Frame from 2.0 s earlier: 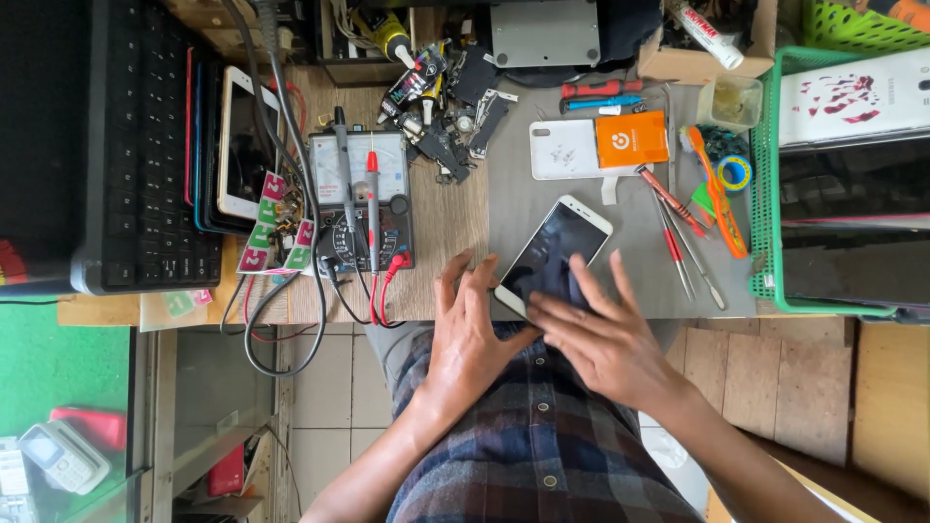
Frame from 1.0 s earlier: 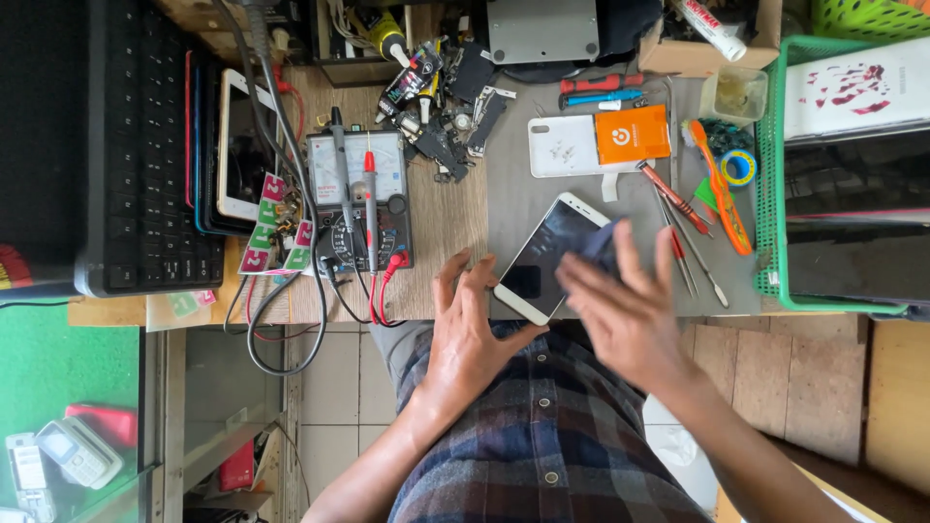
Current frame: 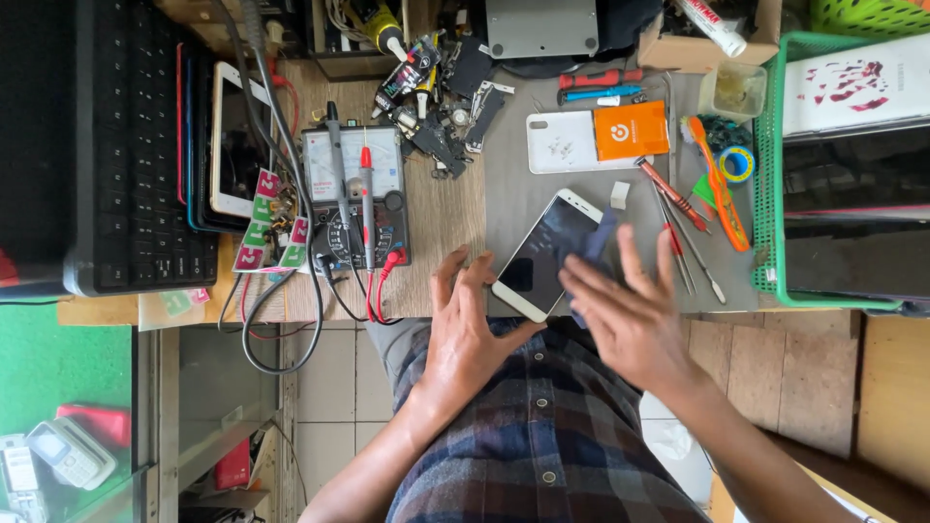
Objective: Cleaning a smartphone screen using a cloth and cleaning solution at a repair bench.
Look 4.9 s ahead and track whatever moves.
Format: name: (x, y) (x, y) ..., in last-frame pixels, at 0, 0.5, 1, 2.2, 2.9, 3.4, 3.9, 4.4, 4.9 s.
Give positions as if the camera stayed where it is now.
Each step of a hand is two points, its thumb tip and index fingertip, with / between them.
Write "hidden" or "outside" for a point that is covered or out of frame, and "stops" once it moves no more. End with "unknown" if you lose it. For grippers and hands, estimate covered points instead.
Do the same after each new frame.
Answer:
dark blue cleaning cloth: (591, 259) (569, 284) (567, 283) (571, 242) (545, 242) (554, 221) (532, 250) (573, 203) (574, 219)
right hand: (571, 303)/(558, 275) (561, 321)/(543, 296) (546, 335)/(532, 312) (552, 287)/(541, 257) (534, 296)/(516, 270) (532, 270)/(519, 241) (518, 304)/(498, 281) (554, 247)/(541, 218) (547, 268)/(539, 234)

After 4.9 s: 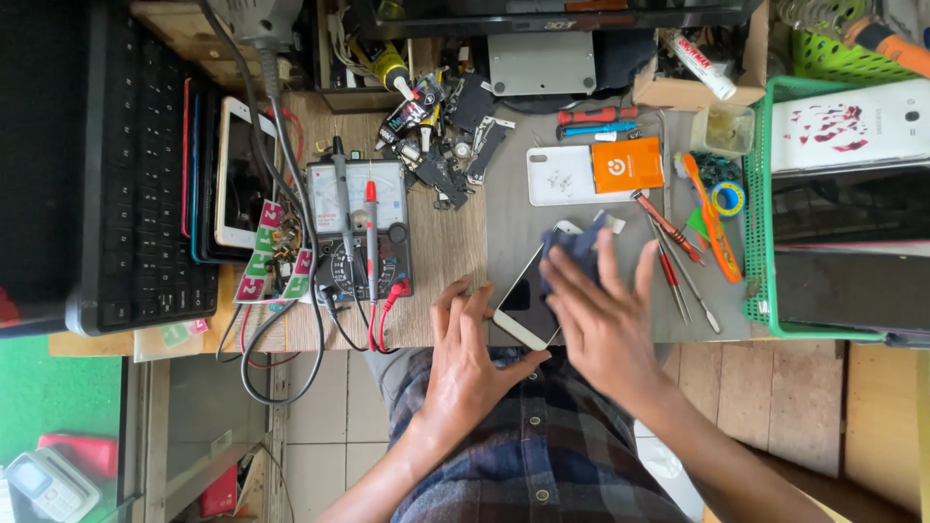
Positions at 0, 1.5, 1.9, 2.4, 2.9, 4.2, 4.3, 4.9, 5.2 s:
dark blue cleaning cloth: (574, 251) (613, 254) (608, 257) (574, 306) (585, 292) (576, 235) (539, 280) (558, 256) (533, 275)
right hand: (548, 299)/(540, 266) (583, 299)/(585, 264) (580, 304)/(582, 266) (551, 359)/(545, 322) (560, 343)/(559, 302) (550, 287)/(549, 240) (516, 343)/(503, 302) (535, 310)/(532, 267) (520, 329)/(504, 291)

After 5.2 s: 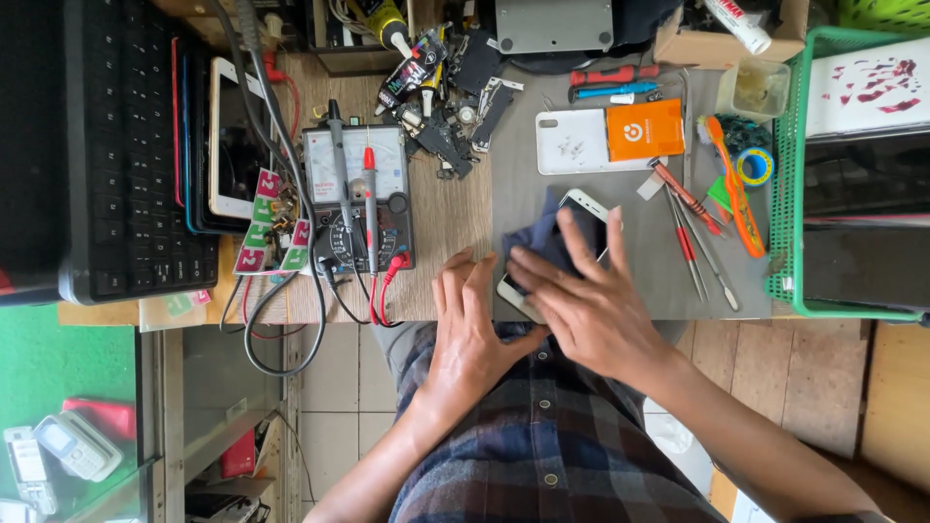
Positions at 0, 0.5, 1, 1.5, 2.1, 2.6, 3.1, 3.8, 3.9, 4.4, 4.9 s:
dark blue cleaning cloth: (541, 247) (554, 262) (586, 244) (581, 285) (593, 252) (571, 266) (612, 216) (625, 217) (627, 219) (588, 262) (606, 190)
left hand: (541, 320)/(491, 258) (548, 326)/(496, 261) (555, 327)/(497, 258) (543, 328)/(498, 256) (549, 328)/(496, 256) (549, 329)/(497, 256) (555, 325)/(497, 260) (564, 325)/(501, 260) stops
right hand: (526, 304)/(510, 264) (544, 323)/(524, 280) (561, 299)/(552, 257) (573, 322)/(552, 290) (569, 311)/(557, 276) (560, 315)/(541, 282) (611, 250)/(602, 211) (611, 260)/(602, 222) (596, 272)/(598, 230) (572, 315)/(560, 276) (572, 244)/(573, 195)

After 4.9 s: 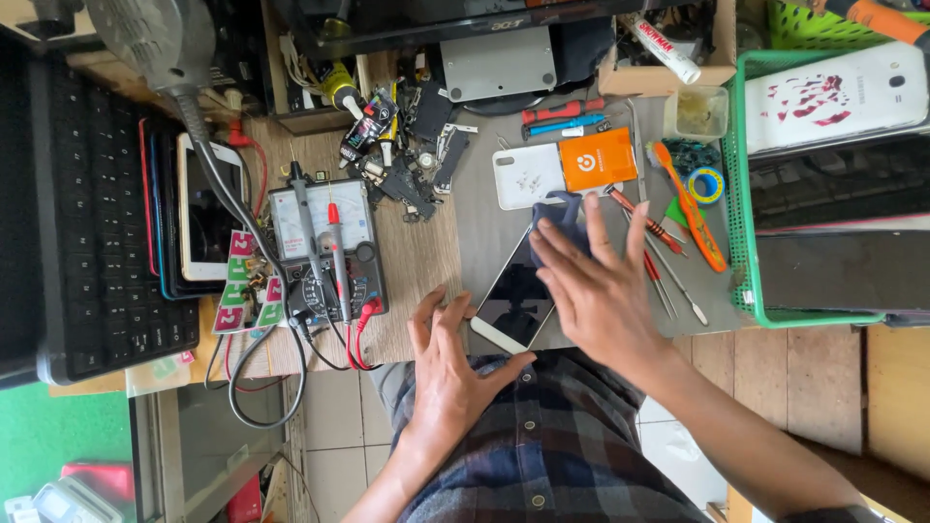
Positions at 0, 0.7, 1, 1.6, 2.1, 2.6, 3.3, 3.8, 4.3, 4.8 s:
dark blue cleaning cloth: (561, 224) (533, 248) (535, 252) (501, 296) (573, 254) (581, 250) (533, 269) (523, 272) (520, 301) (580, 259)
left hand: (535, 354)/(465, 300) (533, 359)/(456, 297) (533, 358)/(457, 296) (509, 351)/(459, 297) (531, 357)/(464, 301) (526, 357)/(464, 293) (529, 356)/(465, 294) (521, 355)/(465, 292) (522, 359)/(466, 294) (528, 359)/(466, 296)
right hand: (535, 277)/(529, 232) (515, 305)/(505, 259) (521, 297)/(507, 258) (495, 356)/(475, 322) (565, 297)/(551, 263) (569, 289)/(556, 253) (522, 322)/(504, 287) (502, 334)/(489, 295) (518, 369)/(494, 331) (575, 307)/(560, 266)

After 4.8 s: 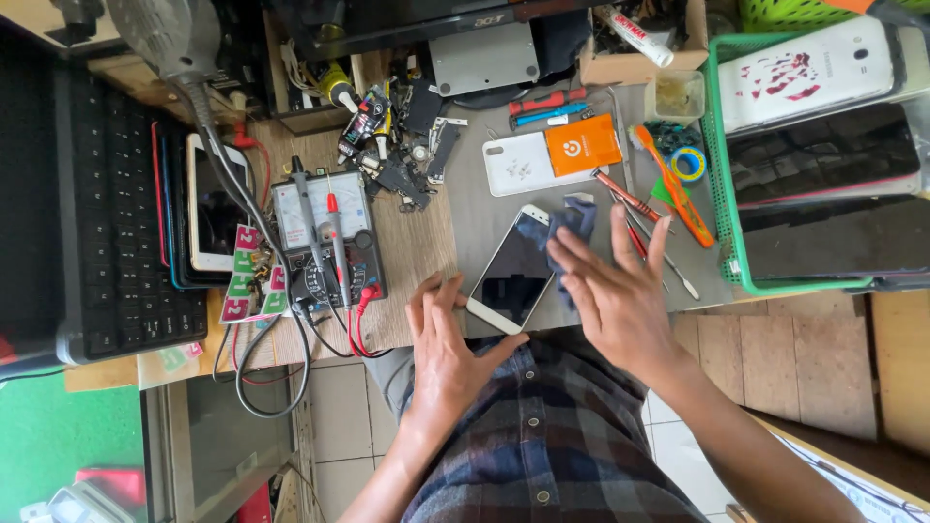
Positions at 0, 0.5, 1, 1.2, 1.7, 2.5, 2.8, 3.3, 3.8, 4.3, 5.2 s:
dark blue cleaning cloth: (567, 234) (559, 283) (569, 253) (560, 290) (568, 272) (544, 303) (550, 260) (536, 245) (527, 207) (484, 290) (547, 227)
left hand: (523, 339)/(459, 276) (522, 340)/(457, 277) (522, 340)/(455, 275) (522, 340)/(456, 276) (521, 337)/(455, 273) (523, 331)/(455, 274) (523, 333)/(457, 274) (524, 329)/(463, 267) (526, 329)/(475, 273) (484, 337)/(457, 271) (528, 328)/(461, 271)
right hand: (564, 280)/(548, 242) (534, 337)/(518, 301) (574, 302)/(553, 266) (551, 337)/(528, 306) (550, 335)/(529, 297) (537, 359)/(517, 323) (545, 314)/(534, 274) (533, 292)/(529, 255) (517, 252)/(505, 212) (483, 337)/(464, 296) (551, 267)/(539, 228)

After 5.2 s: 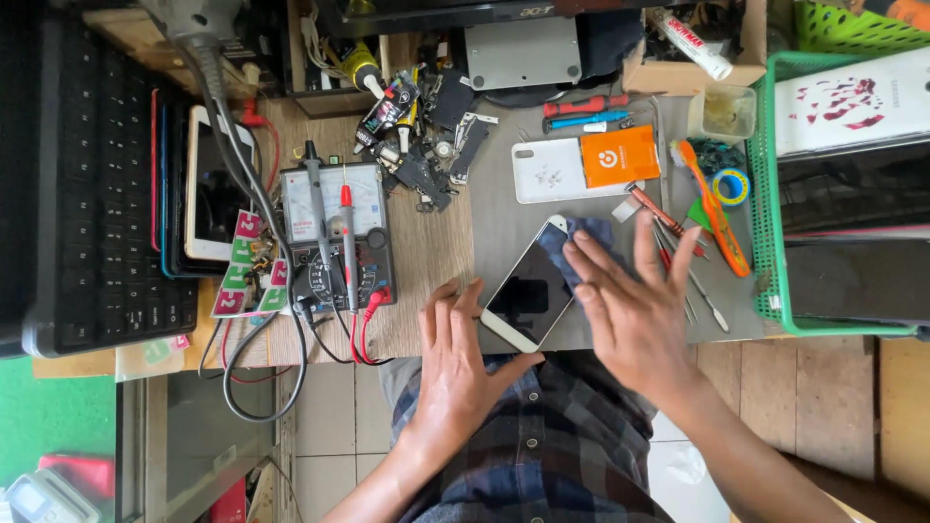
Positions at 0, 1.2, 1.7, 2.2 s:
dark blue cleaning cloth: (580, 247) (614, 272) stops
left hand: (545, 351)/(480, 285) (557, 319)/(510, 233) (548, 336)/(557, 262) (538, 324)/(546, 262)
right hand: (579, 290)/(567, 245) (632, 320)/(640, 316) (602, 335)/(577, 326) (567, 382)/(589, 314)

